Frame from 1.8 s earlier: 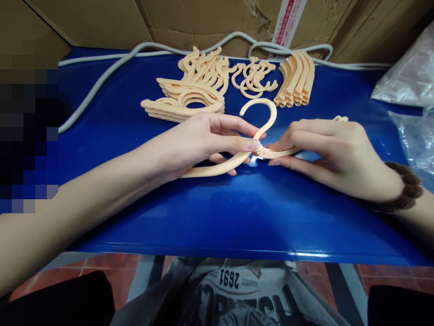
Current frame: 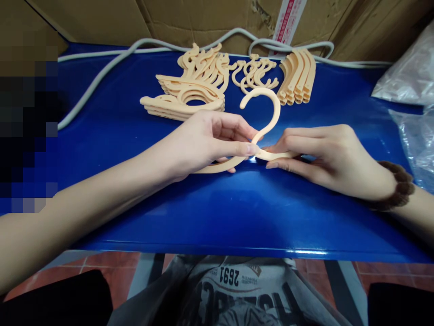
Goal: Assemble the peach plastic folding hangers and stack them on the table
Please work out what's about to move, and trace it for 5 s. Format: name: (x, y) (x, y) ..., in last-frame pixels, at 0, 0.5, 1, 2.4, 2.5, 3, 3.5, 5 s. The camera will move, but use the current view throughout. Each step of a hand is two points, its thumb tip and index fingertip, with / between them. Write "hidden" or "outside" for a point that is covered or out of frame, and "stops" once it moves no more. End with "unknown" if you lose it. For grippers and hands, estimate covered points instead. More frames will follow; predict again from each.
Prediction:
peach hanger hook with attached arm: (244, 157) (245, 158) (246, 156) (246, 149) (246, 149) (247, 147) (250, 152) (243, 156)
peach curved hanger arm: (286, 155) (287, 157) (291, 152) (306, 153) (304, 153) (287, 150) (286, 151) (275, 155)
left hand: (262, 152)/(259, 145) (263, 153)/(263, 147) (265, 148)/(266, 143) (263, 141)/(265, 129) (259, 139)/(262, 131) (262, 136)/(269, 138) (269, 145)/(271, 141) (264, 147)/(262, 148)
right hand: (273, 165)/(266, 161) (272, 165)/(266, 159) (272, 163)/(268, 156) (274, 156)/(276, 140) (275, 157)/(275, 144) (274, 162)/(280, 156) (272, 160)/(275, 154) (270, 164)/(258, 149)

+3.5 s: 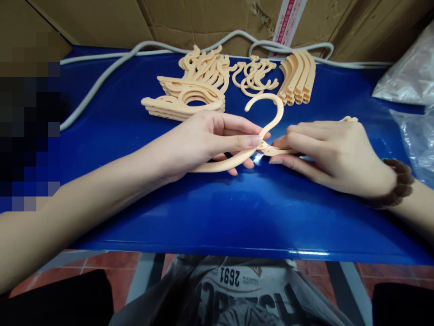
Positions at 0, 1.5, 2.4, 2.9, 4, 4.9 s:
peach curved hanger arm: (286, 151) (275, 155) (272, 154) (274, 155) (291, 128) (284, 113)
left hand: (268, 144)/(270, 141) (264, 147)/(262, 148) (261, 147)/(262, 146) (260, 145)/(262, 153) (259, 151)/(243, 153) (260, 153)/(244, 155)
right hand: (272, 160)/(275, 154) (270, 164)/(258, 149) (271, 162)/(262, 154) (270, 162)/(263, 156) (275, 152)/(281, 121) (276, 149)/(265, 122)

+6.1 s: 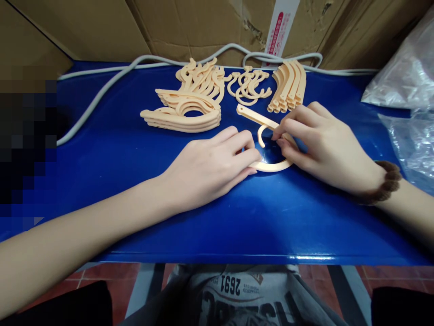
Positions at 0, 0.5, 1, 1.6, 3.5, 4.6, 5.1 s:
peach hanger hook with attached arm: (275, 168) (277, 163) (278, 163) (262, 160) (267, 159) (274, 163) (265, 166)
peach curved hanger arm: (266, 121) (265, 129) (264, 129) (276, 130) (269, 121) (284, 120) (282, 127)
peach hanger extension piece with clip: hidden hidden hidden hidden outside (229, 144) (227, 143)
left hand: (256, 165)/(252, 162) (245, 157)/(262, 159) (256, 162)/(262, 159) (262, 138)/(267, 141) (240, 27)/(233, 27) (241, 144)/(247, 131) (243, 144)/(249, 135)
right hand: (280, 142)/(274, 141) (284, 140)/(274, 141) (283, 135)/(276, 138) (263, 165)/(260, 158) (264, 167)/(263, 165) (270, 168)/(270, 173) (268, 172)/(270, 179)

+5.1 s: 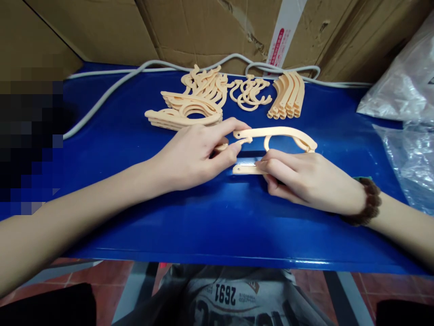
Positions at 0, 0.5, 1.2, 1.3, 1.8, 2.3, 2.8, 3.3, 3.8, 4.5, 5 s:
peach hanger hook with attached arm: (263, 168) (268, 169) (265, 168) (267, 167) (268, 166) (270, 162) (269, 163) (263, 162) (262, 161) (267, 164) (267, 165)
peach curved hanger arm: (279, 131) (277, 128) (274, 140) (276, 131) (284, 124) (289, 116) (288, 120) (289, 117) (287, 118) (281, 128) (281, 128)
peach hanger extension piece with clip: (227, 145) (226, 143) (225, 147) (227, 147) (226, 151) (233, 151) (231, 158) (236, 155) (238, 155) (240, 162) (239, 162)
left hand: (242, 146)/(248, 138) (243, 141)/(248, 133) (236, 147)/(237, 144) (234, 148)/(236, 145) (234, 155)/(218, 159) (232, 156)/(220, 162) (246, 166)/(225, 165) (243, 164)/(228, 153) (246, 161)/(225, 153) (248, 164)/(218, 155) (251, 165)/(223, 158)
right hand: (266, 174)/(267, 182) (268, 174)/(265, 178) (261, 175)/(254, 169) (261, 173)/(254, 167) (261, 170)/(254, 160) (264, 165)/(255, 154) (262, 167)/(255, 157) (262, 166)/(256, 155) (263, 166)/(255, 155) (263, 171)/(250, 160) (264, 171)/(247, 159)

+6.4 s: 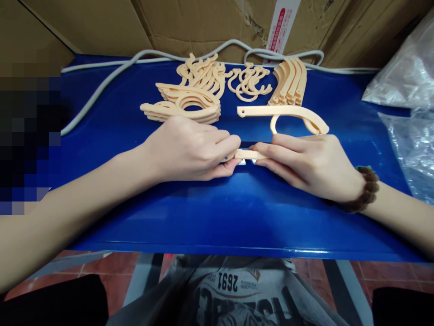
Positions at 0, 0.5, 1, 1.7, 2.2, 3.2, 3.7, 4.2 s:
peach hanger hook with attached arm: (262, 156) (262, 156) (271, 147) (275, 162) (269, 168) (269, 161) stops
peach curved hanger arm: (286, 110) (283, 108) (274, 106) (268, 118) (275, 104) (274, 107) (273, 112) (271, 115)
peach hanger extension piece with clip: (231, 156) (230, 158) (228, 150) (231, 169) (207, 118) (251, 150) (252, 153) (250, 157)
left hand: (236, 153)/(218, 154) (235, 156)/(230, 157) (232, 150)/(231, 152) (229, 167)/(228, 170) (225, 164)/(233, 171) (227, 144)/(236, 154) (242, 159)/(237, 156) (242, 156)/(238, 155)
right hand: (261, 161)/(249, 148) (261, 159)/(253, 147) (274, 145)/(268, 141) (275, 128)/(271, 134) (279, 126)/(270, 125) (280, 128)/(272, 121) (281, 127)/(272, 125) (279, 131)/(270, 128)

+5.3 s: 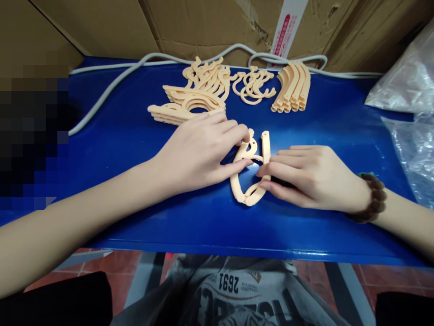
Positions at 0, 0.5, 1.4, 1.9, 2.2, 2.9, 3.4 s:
peach hanger hook with attached arm: (235, 184) (235, 146) (239, 139) (241, 138) (242, 139) stops
peach curved hanger arm: (267, 161) (242, 170) (245, 175) stops
peach hanger extension piece with clip: (244, 150) (248, 146) (249, 140) (250, 139) (251, 139) stops
left hand: (249, 158)/(239, 147) (237, 145)/(239, 146) (237, 135)/(235, 140) (237, 133)/(234, 140) (237, 134)/(235, 138) (237, 134)/(237, 138) (244, 141)/(240, 141)
right hand: (260, 184)/(263, 180) (268, 156)/(270, 147) (263, 180)/(273, 166) (243, 98)/(254, 96) (219, 73)/(230, 72) (220, 60)/(231, 61) (242, 70)/(242, 75)

